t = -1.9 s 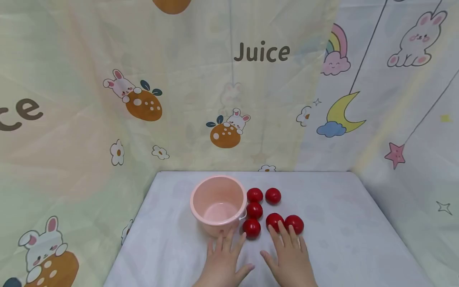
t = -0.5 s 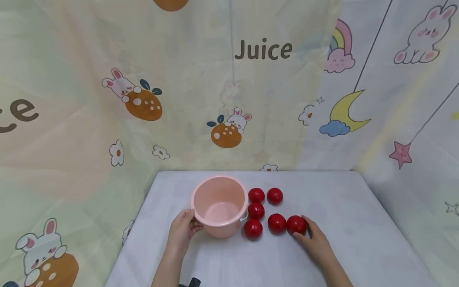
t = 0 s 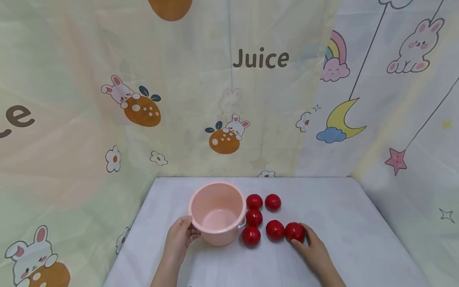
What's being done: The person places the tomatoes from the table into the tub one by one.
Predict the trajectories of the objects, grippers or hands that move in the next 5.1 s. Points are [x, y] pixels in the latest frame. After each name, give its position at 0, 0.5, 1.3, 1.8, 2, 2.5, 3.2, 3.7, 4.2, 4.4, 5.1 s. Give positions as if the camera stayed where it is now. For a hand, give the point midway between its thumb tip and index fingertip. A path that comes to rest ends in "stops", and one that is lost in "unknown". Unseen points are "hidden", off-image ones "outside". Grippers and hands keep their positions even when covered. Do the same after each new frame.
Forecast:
red tomato: [295, 233] [295, 233] [284, 205] [255, 192] [243, 194] [231, 199] [213, 214] [218, 220] [220, 219] stops
right hand: [298, 233] [298, 232] [287, 205] [258, 193] [246, 195] [230, 201] [214, 216] [220, 221] [219, 217] [218, 209] [285, 219]

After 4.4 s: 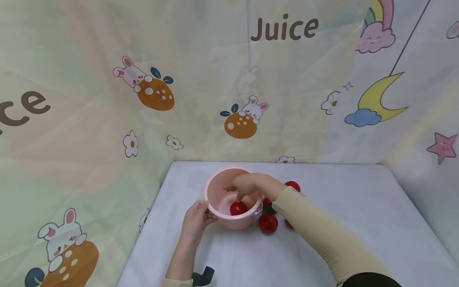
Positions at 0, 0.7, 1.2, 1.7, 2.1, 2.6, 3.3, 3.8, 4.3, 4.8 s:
red tomato: [289, 223] [289, 223] [289, 223] [299, 220] [299, 220] [298, 216] [271, 180] [232, 167] [221, 187] [219, 189]
right hand: [233, 198] [304, 210] [301, 215] [300, 216] [299, 217] [301, 213] [276, 177] [235, 166] [223, 185] [219, 187]

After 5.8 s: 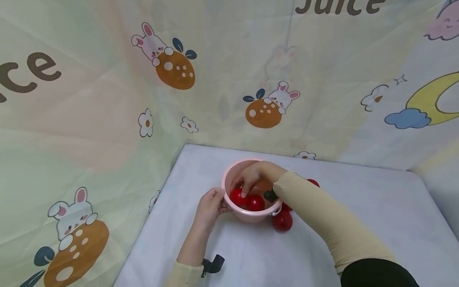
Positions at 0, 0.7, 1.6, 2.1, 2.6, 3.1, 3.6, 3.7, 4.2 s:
right hand: [239, 197] [245, 185] [330, 177] [321, 183] [318, 185] [316, 186] [316, 186] [315, 186] [319, 183]

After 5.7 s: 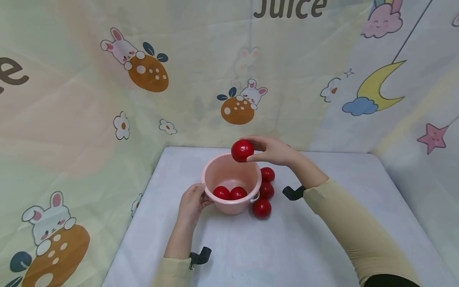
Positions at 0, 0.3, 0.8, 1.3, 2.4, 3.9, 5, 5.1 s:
red tomato: [242, 151] [231, 152] [220, 167] [216, 178] [219, 181] [230, 181] stops
right hand: [245, 151] [233, 152] [221, 167] [217, 177] [221, 180] [270, 160] [269, 171] [269, 171]

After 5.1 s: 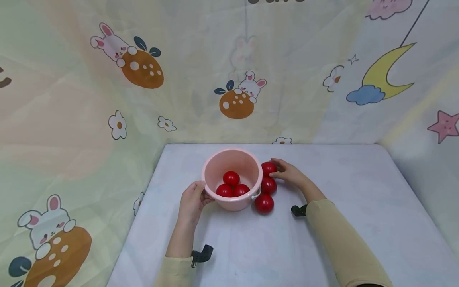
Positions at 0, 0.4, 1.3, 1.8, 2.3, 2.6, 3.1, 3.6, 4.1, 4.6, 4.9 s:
red tomato: [269, 169] [268, 169] [270, 167] [269, 146] [237, 151] [225, 152] [217, 161] [215, 169] [217, 178] stops
right hand: [271, 167] [270, 168] [273, 166] [272, 144] [239, 150] [226, 151] [217, 161] [215, 168] [215, 178] stops

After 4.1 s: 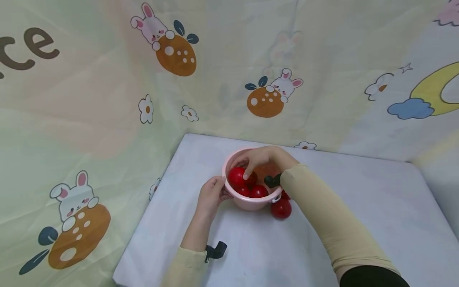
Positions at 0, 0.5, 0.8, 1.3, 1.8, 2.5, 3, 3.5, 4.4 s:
right hand: [238, 176] [239, 176] [239, 176] [245, 166] [299, 154] [308, 176] [301, 181] [293, 185] [289, 187]

